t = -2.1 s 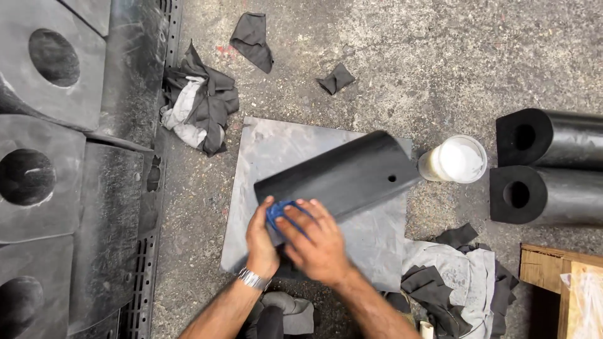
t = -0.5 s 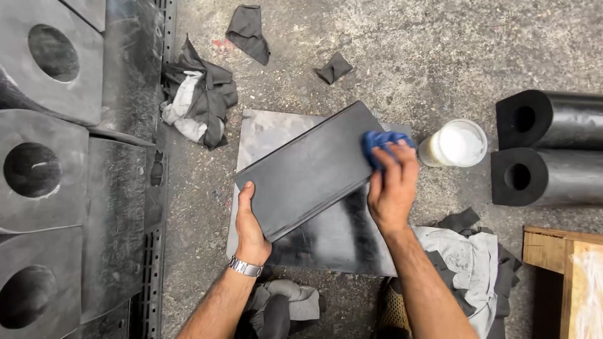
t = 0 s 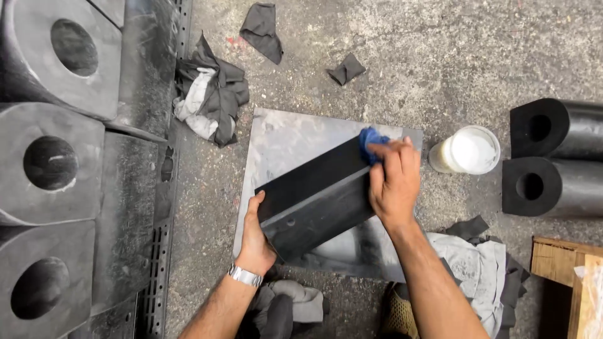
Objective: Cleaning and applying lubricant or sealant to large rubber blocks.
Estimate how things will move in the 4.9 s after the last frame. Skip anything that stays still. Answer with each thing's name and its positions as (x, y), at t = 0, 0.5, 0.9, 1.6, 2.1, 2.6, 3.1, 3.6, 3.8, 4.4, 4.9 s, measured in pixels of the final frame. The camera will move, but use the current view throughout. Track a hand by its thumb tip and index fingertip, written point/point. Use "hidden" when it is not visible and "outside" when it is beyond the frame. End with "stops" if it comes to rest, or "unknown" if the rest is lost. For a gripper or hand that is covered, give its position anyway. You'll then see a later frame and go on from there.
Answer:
black D-shaped rubber block: (318, 199) (319, 200) (323, 182) (296, 191) (339, 218) (337, 214) (341, 205) (342, 211) (341, 224) (336, 217) (342, 221)
blue cloth: (373, 144) (367, 179) (347, 156) (419, 190) (352, 188) (358, 178) hidden hidden hidden (354, 263) (326, 173)
left hand: (260, 196)/(283, 199) (258, 191)/(281, 195) (243, 197)/(269, 192) (332, 243)/(302, 212) (354, 274)/(323, 239) (352, 271)/(321, 232) (345, 261)/(287, 195) (351, 276)/(271, 190) (353, 274)/(274, 190) (346, 272)/(271, 192) (352, 277)/(275, 193)
right hand: (378, 173)/(370, 156) (354, 181)/(370, 164) (344, 180)/(338, 170) (432, 185)/(443, 181) (342, 175)/(375, 168) (346, 173)/(378, 172) (303, 266)/(324, 261) (308, 270)/(329, 267) (280, 174)/(297, 165) (349, 279)/(372, 280) (323, 168)/(351, 170)

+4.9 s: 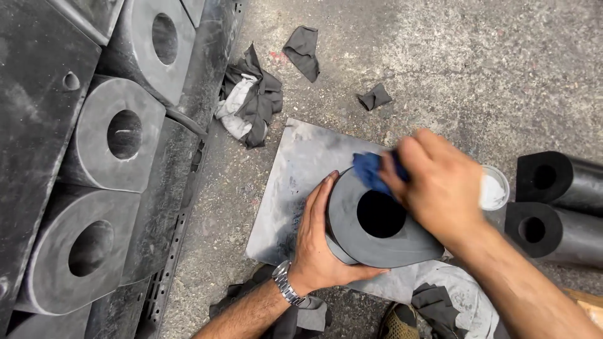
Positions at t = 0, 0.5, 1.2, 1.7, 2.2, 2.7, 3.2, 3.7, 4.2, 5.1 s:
black D-shaped rubber block: (383, 215) (382, 222) (374, 206) (342, 157) (401, 213) (389, 219) (373, 217) (372, 224) (371, 229) (375, 223)
blue cloth: (377, 169) (358, 179) (377, 221) (367, 241) (484, 300) (385, 287) (435, 207) (377, 154) (362, 172) (308, 201)
left hand: (382, 268)/(327, 180) (381, 268)/(328, 177) (379, 262)/(342, 195) (387, 205)/(351, 166) (339, 155)/(330, 163) (335, 179)/(328, 170) (353, 220)/(339, 172) (353, 227)/(337, 172) (347, 225)/(341, 172) (368, 281)/(314, 192)
right hand: (374, 165)/(401, 169) (359, 161)/(387, 163) (390, 216)/(405, 222) (378, 226)/(364, 223) (501, 284)/(479, 263) (390, 267)/(398, 245) (459, 223)/(451, 189) (369, 167)/(395, 160) (363, 179)/(390, 172) (321, 206)/(340, 193)

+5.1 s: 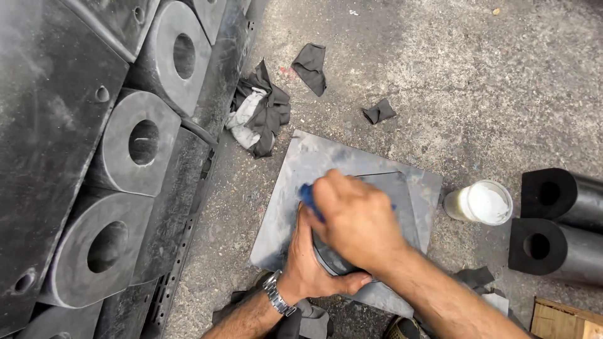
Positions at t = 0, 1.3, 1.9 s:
blue cloth: (310, 199) (287, 192) (331, 262)
left hand: (364, 276)/(317, 191) (356, 279)/(334, 195) (357, 276)/(316, 187)
right hand: (322, 204)/(341, 192) (289, 216)/(307, 200) (341, 282)/(358, 269)

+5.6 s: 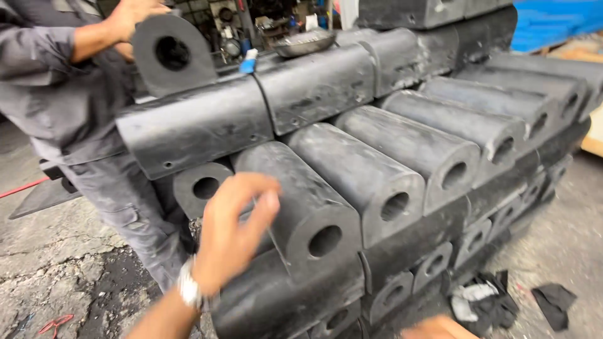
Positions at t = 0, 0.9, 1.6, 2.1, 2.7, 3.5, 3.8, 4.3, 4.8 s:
black D-shaped rubber block: (297, 209) (311, 229) outside (480, 319) outside outside stops
left hand: (279, 198)/(279, 192) (246, 154)/(255, 166) (403, 317)/outside (397, 295)/(404, 312) (465, 332)/outside outside outside outside (537, 327)/(557, 337)
right hand: (416, 332)/(394, 316) (342, 245)/(358, 272) outside (497, 325)/outside outside outside outside outside outside

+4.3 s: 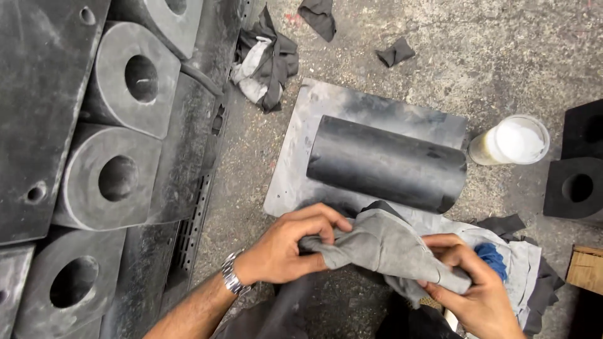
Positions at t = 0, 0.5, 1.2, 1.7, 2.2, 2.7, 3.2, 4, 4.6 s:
black D-shaped rubber block: (386, 164) (386, 164) (386, 164) (386, 164) (386, 164) (386, 164) (386, 164) (386, 164) (382, 146)
grey and black rag: (384, 247) (467, 113) (401, 140) (390, 158) (429, 167) (310, 159) (364, 218) (358, 215) (439, 138)
left hand: (327, 262)/(323, 247) (346, 100)/(369, 97) (343, 120)/(359, 118) (378, 177)/(366, 109) (426, 198)/(411, 132) (308, 206)/(308, 183) (306, 193)/(302, 183) (354, 235)/(353, 220) (344, 118)/(321, 115)
right hand: (421, 284)/(437, 273) (521, 137)/(539, 113) (472, 158)/(493, 133) (381, 133)/(378, 118) (431, 139)/(429, 133) (326, 182)/(312, 157) (382, 221)/(368, 204) (355, 245)/(366, 213) (403, 133)/(427, 116)

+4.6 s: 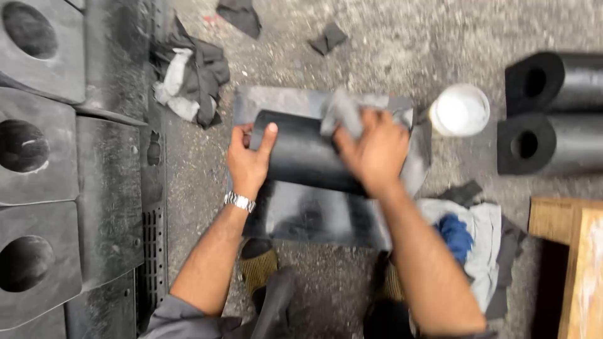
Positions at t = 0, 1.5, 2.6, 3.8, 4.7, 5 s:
black D-shaped rubber block: (325, 153) (327, 193) (329, 184) (333, 140) (331, 144) (336, 164)
grey and black rag: (377, 137) (191, 209) (223, 239) (226, 154) (232, 209) (283, 309)
left hand: (276, 135)/(254, 133) (211, 216)/(201, 209) (213, 233)/(221, 225) (229, 107)/(217, 107) (233, 191)/(231, 187) (278, 310)/(269, 295)
right hand: (339, 139)/(360, 116) (399, 184)/(428, 187) (388, 202)/(392, 188) (408, 163)/(386, 161) (405, 162)/(388, 162) (400, 181)/(397, 166)

